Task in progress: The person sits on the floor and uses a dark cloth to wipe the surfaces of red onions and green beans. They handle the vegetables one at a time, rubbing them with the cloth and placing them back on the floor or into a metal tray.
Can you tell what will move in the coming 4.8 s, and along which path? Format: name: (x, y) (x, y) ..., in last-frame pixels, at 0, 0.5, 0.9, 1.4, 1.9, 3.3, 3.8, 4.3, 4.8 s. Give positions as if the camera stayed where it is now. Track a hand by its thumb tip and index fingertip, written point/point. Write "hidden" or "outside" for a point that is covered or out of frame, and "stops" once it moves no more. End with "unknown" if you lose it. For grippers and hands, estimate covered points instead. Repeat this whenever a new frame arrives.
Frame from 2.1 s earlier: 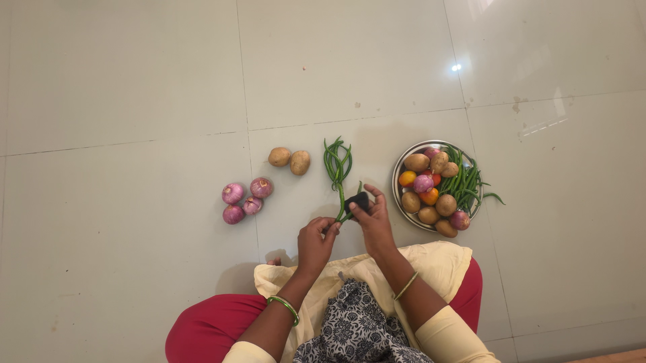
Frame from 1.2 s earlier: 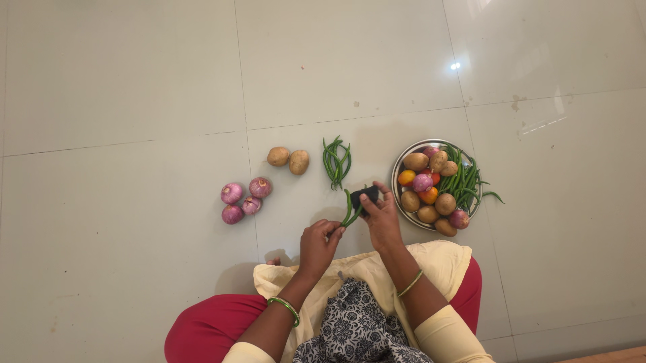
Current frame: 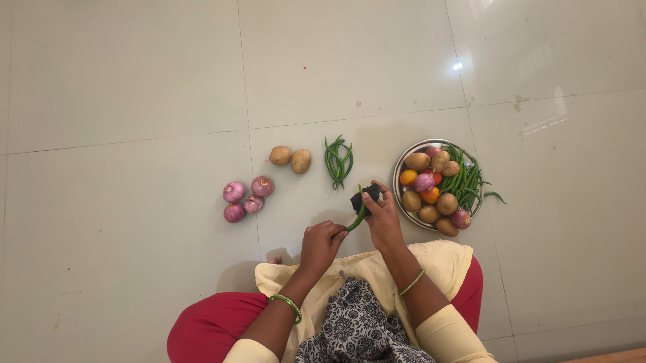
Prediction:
dark cloth: (365, 198) (343, 209) (354, 203) (375, 193) (366, 195) (361, 197) (341, 209) (361, 196) (406, 184)
small bunch of green beans: (360, 213) (341, 197) (352, 206) (369, 215) (360, 209) (357, 208) (340, 195) (358, 208) (376, 219)
left hand: (346, 233)/(344, 233) (339, 220)/(341, 226) (345, 229)/(344, 229) (348, 237)/(346, 238) (347, 231)/(345, 231) (346, 228)/(345, 229) (337, 218)/(340, 225) (347, 229)/(345, 229) (353, 238)/(352, 237)
right hand: (366, 196)/(374, 183) (338, 216)/(351, 188) (352, 206)/(363, 182) (376, 190)/(384, 179) (367, 193)/(375, 177) (361, 197)/(372, 180) (336, 215)/(349, 187) (361, 198)/(372, 178) (410, 178)/(420, 173)

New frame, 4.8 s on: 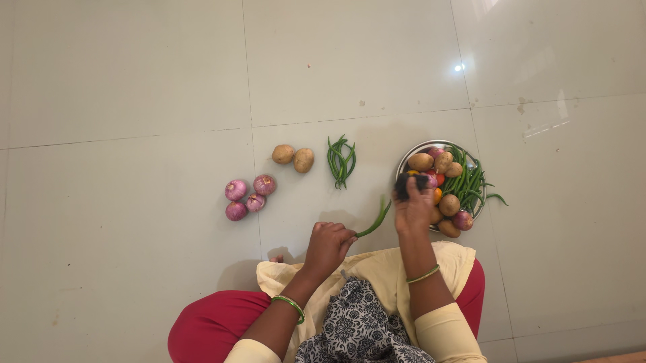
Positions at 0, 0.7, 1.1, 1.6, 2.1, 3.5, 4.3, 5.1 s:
dark cloth: (409, 185) (356, 212) (352, 213) (363, 186) (357, 169) hidden (340, 224) (459, 193)
small bunch of green beans: (378, 220) (343, 195) (348, 193) (357, 173) (344, 171) (351, 171) stops
left hand: (355, 238)/(354, 238) (328, 220)/(327, 219) (331, 226)/(332, 224) (342, 226)/(332, 208) (340, 226)/(335, 211) (329, 241)/(329, 240) (406, 290)/(433, 273) (312, 221)/(307, 209)
right hand: (413, 179)/(423, 174) (341, 209)/(351, 211) (337, 210)/(350, 213) (350, 183)/(360, 184) (345, 171)/(354, 169) (305, 320)/(282, 299) (347, 226)/(342, 218) (450, 203)/(468, 185)

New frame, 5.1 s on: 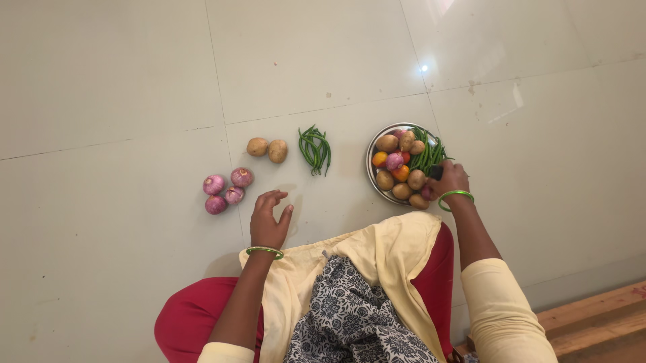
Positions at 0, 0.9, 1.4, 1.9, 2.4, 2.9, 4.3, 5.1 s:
dark cloth: (434, 172) (409, 167) (331, 195) (319, 201) (324, 204) (316, 206) (309, 206) (323, 202)
red onion: (429, 192) (401, 176) (322, 203) (308, 209) (310, 204) (304, 210) hidden (311, 207)
left hand: (291, 207)/(285, 195) (302, 206)/(299, 196) (321, 221)/(315, 207) (318, 217)/(310, 205) (316, 214)/(309, 197) (315, 216)/(304, 200) (311, 221)/(295, 194) (317, 217)/(309, 199)
right hand: (426, 183)/(441, 164) (394, 178)/(408, 157) (322, 204)/(327, 190) (319, 203)/(313, 197) (327, 197)/(320, 196) (314, 211)/(308, 199) (309, 220)/(303, 213) (324, 197)/(316, 192)

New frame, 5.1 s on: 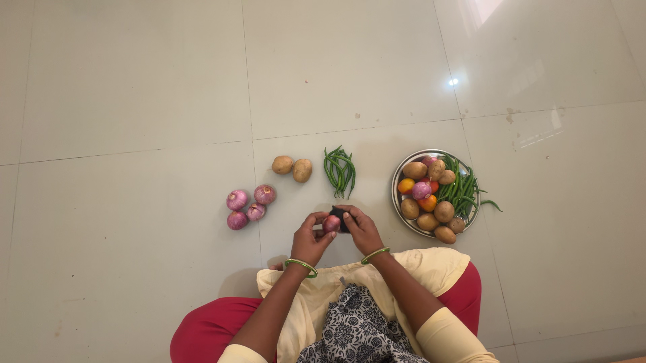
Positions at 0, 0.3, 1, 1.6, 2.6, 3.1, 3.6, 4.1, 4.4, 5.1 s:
dark cloth: (342, 219) (330, 217) (342, 223) (328, 218) (337, 215) (337, 221) (346, 223) (327, 219) (345, 222) (325, 220)
left hand: (335, 233)/(328, 215) (331, 229)/(320, 216) (331, 227)/(322, 209) (329, 229)/(322, 213) (332, 227)/(323, 214) (336, 237)/(324, 206) (337, 231)/(329, 212) (331, 231)/(317, 206) stops
right hand: (344, 214)/(335, 208) (334, 228)/(326, 215) (344, 214)/(336, 211) (333, 228)/(326, 217) (338, 222)/(333, 212) (338, 221)/(333, 214) (346, 213)/(337, 213) (330, 230)/(325, 222) (344, 213)/(336, 214) (329, 231)/(322, 222)

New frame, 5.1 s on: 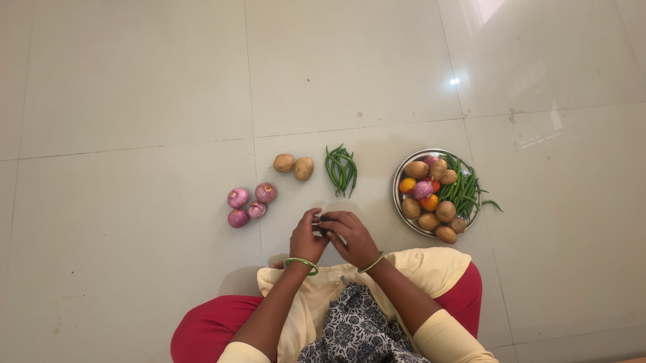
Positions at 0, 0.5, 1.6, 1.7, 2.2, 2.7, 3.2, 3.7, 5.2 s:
dark cloth: (325, 221) (344, 221) (342, 218) (342, 223) (344, 213) (345, 215) (341, 222) (346, 218) (339, 222)
red onion: (335, 226) (335, 225) (328, 219) (328, 217) (327, 214) (333, 217) (320, 211) (332, 218) (319, 213)
left hand: (331, 232)/(320, 210) (336, 237)/(327, 206) (334, 230)/(326, 210) (333, 229)/(324, 209) (328, 222)/(322, 207) (334, 225)/(330, 211) (327, 219)/(313, 207) (337, 228)/(325, 211) (325, 223)/(316, 205)
right hand: (329, 232)/(322, 222) (344, 213)/(335, 213) (341, 214)/(337, 210) (343, 213)/(336, 214) (339, 218)/(341, 209) (344, 211)/(341, 209) (335, 221)/(336, 216) (343, 211)/(340, 212) (333, 220)/(334, 217)

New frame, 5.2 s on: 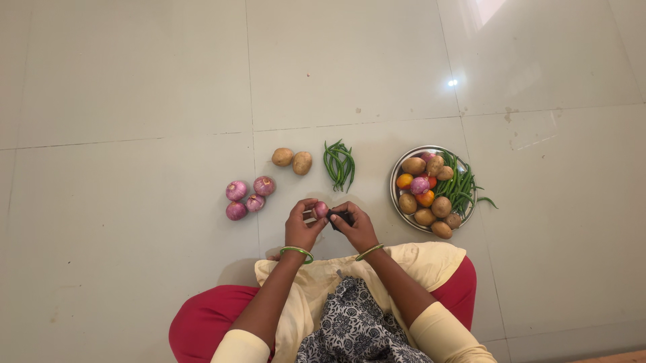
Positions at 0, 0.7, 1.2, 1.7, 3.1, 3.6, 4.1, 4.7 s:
dark cloth: (340, 219) (319, 250) hidden hidden (346, 220) (348, 223) (345, 218) (349, 221)
red onion: (320, 210) (320, 202) (323, 175) (327, 192) (330, 217) (335, 216) (327, 220) (338, 224)
left hand: (326, 220)/(317, 202) (323, 211)/(315, 193) (320, 185)/(310, 163) (322, 195)/(314, 177) (335, 223)/(329, 205) (337, 225)/(332, 206) (332, 229)/(329, 206) (340, 238)/(332, 201)
right hand: (334, 217)/(334, 214) (316, 253)/(316, 246) (320, 284)/(318, 280) (318, 283)/(316, 282) (345, 226)/(343, 214) (349, 216)/(343, 213) (340, 225)/(341, 215) (350, 213)/(343, 216)

